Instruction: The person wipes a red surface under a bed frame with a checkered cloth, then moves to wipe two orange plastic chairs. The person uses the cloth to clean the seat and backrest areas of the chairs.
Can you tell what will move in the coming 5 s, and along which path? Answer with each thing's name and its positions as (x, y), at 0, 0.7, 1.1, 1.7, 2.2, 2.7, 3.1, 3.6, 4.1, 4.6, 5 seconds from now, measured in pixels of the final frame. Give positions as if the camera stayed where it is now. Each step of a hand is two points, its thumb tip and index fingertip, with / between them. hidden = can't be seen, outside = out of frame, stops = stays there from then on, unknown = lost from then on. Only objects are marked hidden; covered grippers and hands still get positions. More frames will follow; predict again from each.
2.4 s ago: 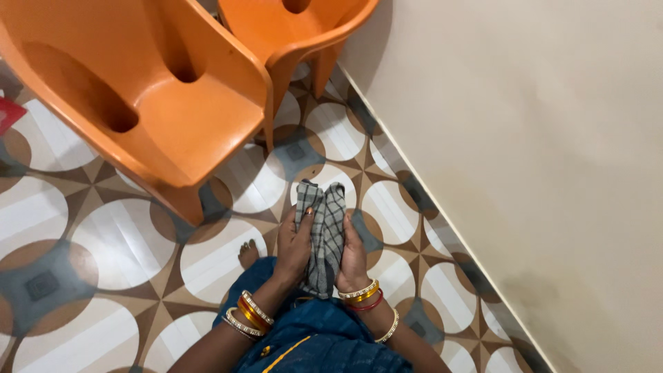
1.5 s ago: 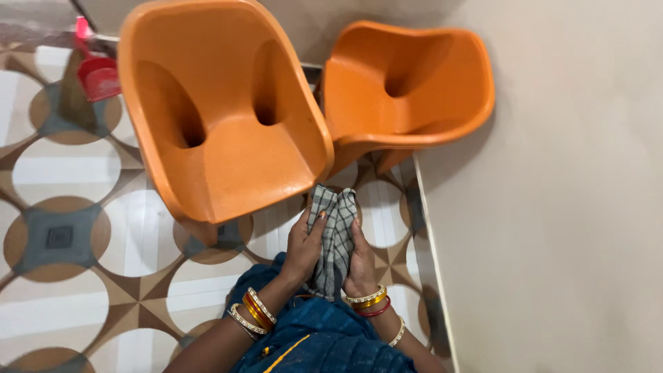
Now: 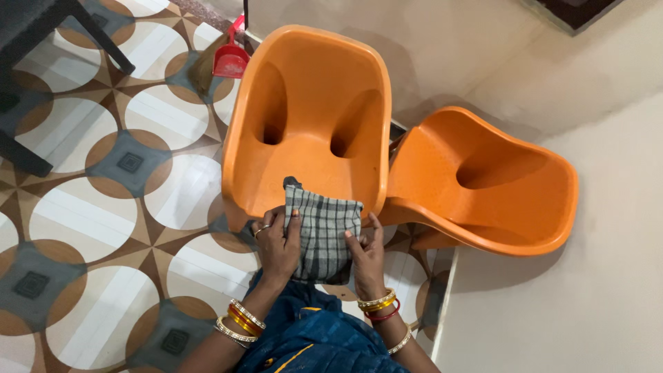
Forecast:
grey checkered cloth: (322, 234) (319, 233) (337, 230) (307, 219) (286, 210) (300, 220) (308, 214) (298, 201) stops
left hand: (298, 216)/(295, 211) (305, 212)/(300, 195) (313, 221)/(304, 210) (284, 207)/(291, 197) (269, 197)/(272, 189) (275, 220)/(266, 205) (278, 215)/(266, 213) (291, 198)/(282, 190) (293, 196)/(288, 185) stops
right hand: (348, 234)/(367, 216) (333, 252)/(331, 244) (364, 236)/(367, 228) (342, 214)/(345, 206) (314, 229)/(324, 219) (337, 225)/(345, 219) (344, 209)/(348, 203) (307, 197)/(312, 184) stops

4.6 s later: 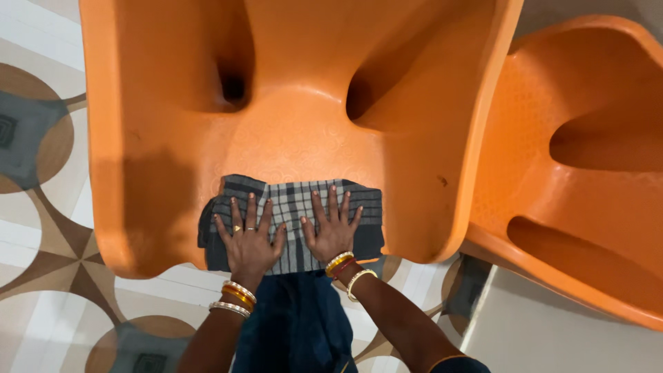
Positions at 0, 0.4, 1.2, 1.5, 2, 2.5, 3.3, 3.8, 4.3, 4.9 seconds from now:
grey checkered cloth: (292, 225) (292, 224) (292, 225) (291, 222) (294, 223) (273, 201) (280, 205) (277, 246) (274, 188) (293, 239)
left hand: (283, 227)/(271, 201) (283, 228)/(270, 201) (281, 226)/(269, 201) (282, 223)/(266, 196) (282, 223)/(268, 196) (270, 202)/(264, 180) (275, 209)/(271, 187) (274, 252)/(267, 230) (268, 193)/(265, 172) (291, 244)/(286, 223)
right hand: (304, 220)/(315, 192) (303, 219)/(315, 192) (304, 218)/(315, 192) (303, 215)/(315, 190) (305, 225)/(318, 191) (274, 197)/(278, 169) (282, 204)/(290, 175) (281, 249)/(280, 221) (275, 188)/(279, 160) (299, 240)/(301, 214)

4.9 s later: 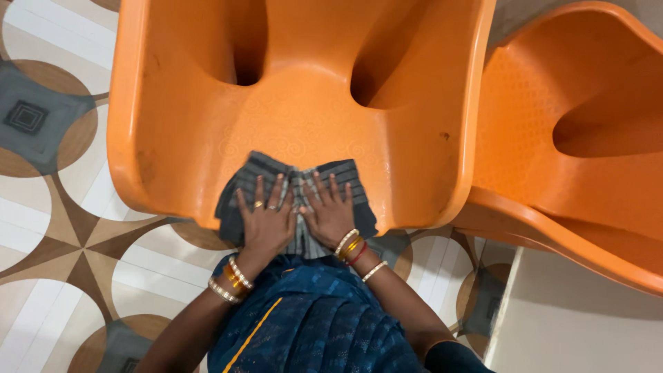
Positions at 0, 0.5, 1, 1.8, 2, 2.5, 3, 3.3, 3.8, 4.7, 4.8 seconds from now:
grey checkered cloth: (296, 207) (279, 164) (290, 216) (279, 181) (299, 208) (337, 169) (296, 185) (330, 192) (318, 139) (324, 135) (312, 125)
left hand: (294, 211)/(289, 190) (273, 165)/(271, 146) (287, 222)/(282, 201) (277, 183)/(271, 163) (297, 212)/(291, 189) (338, 167)/(336, 150) (295, 189)/(291, 168) (328, 192)/(326, 175) (314, 141)/(314, 125) (322, 131)/(324, 114) (307, 123)/(309, 107)
right hand: (302, 209)/(304, 183) (280, 163)/(292, 134) (294, 221)/(295, 193) (283, 180)/(287, 153) (303, 208)/(305, 183) (342, 168)/(350, 148) (301, 185)/(304, 161) (336, 193)/(341, 170) (322, 139)/(331, 118) (326, 135)/(337, 117) (312, 126)/(322, 105)

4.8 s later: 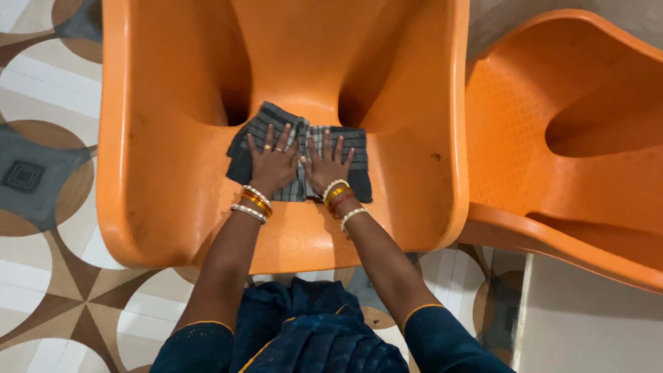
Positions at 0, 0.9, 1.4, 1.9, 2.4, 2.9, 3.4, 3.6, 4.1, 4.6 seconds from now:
grey checkered cloth: (301, 157) (301, 158) (268, 180) (304, 162) (271, 172) (312, 168) (276, 160) (286, 188) (308, 154) (277, 176)
left hand: (297, 156)/(297, 139) (296, 156)/(297, 138) (264, 178)/(260, 157) (300, 159)/(300, 139) (266, 171)/(261, 149) (310, 166)/(310, 145) (271, 159)/(266, 139) (284, 190)/(279, 166) (304, 150)/(304, 134) (274, 175)/(269, 154)
right hand: (302, 158)/(310, 137) (301, 159)/(309, 136) (270, 182)/(273, 156) (306, 163)/(312, 140) (271, 174)/(274, 148) (314, 171)/(322, 146) (275, 161)/(279, 135) (289, 192)/(292, 165) (307, 154)/(316, 129) (279, 179)/(282, 153)

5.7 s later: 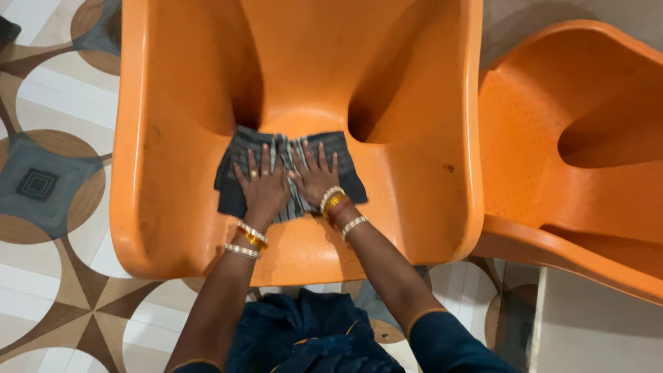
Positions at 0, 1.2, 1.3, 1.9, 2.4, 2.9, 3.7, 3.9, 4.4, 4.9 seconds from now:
grey checkered cloth: (289, 175) (301, 188) (312, 190) (287, 162) (313, 207) (297, 180) (302, 211) (283, 206) (291, 250) (288, 197)
left hand: (286, 175)/(279, 153) (296, 182)/(283, 162) (308, 184)/(294, 163) (280, 155)/(270, 137) (312, 203)/(303, 180) (298, 176)/(285, 154) (301, 210)/(294, 189) (279, 204)/(269, 182) (288, 253)/(278, 230) (286, 199)/(279, 178)
right hand: (290, 174)/(293, 149) (302, 182)/(313, 158) (313, 185)/(325, 162) (288, 153)/(298, 131) (316, 202)/(325, 178) (304, 170)/(315, 148) (306, 205)/(311, 181) (282, 200)/(291, 172) (294, 249)/(294, 221) (291, 193)/(295, 170)

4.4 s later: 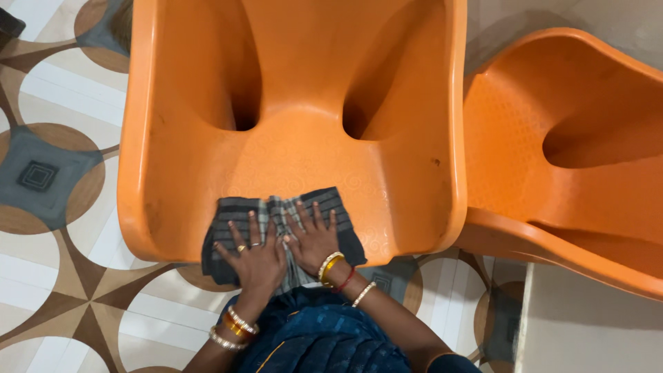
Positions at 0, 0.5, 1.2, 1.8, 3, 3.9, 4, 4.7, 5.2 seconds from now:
grey checkered cloth: (283, 239) (282, 189) (270, 234) (273, 195) (303, 214) (317, 187) (318, 188) (324, 196) (321, 199)
left hand: (281, 242)/(271, 220) (279, 191)/(273, 172) (266, 234)/(259, 212) (269, 193)/(262, 174) (301, 216)/(295, 194) (317, 187)/(309, 169) (316, 187)/(310, 169) (321, 189)/(314, 169) (317, 197)/(313, 179)
right hand: (286, 239)/(286, 212) (285, 186)/(288, 164) (272, 230)/(271, 205) (276, 192)/(277, 168) (308, 211)/(309, 189) (323, 184)/(324, 162) (323, 184)/(325, 163) (328, 198)/(332, 176) (325, 203)/(328, 179)

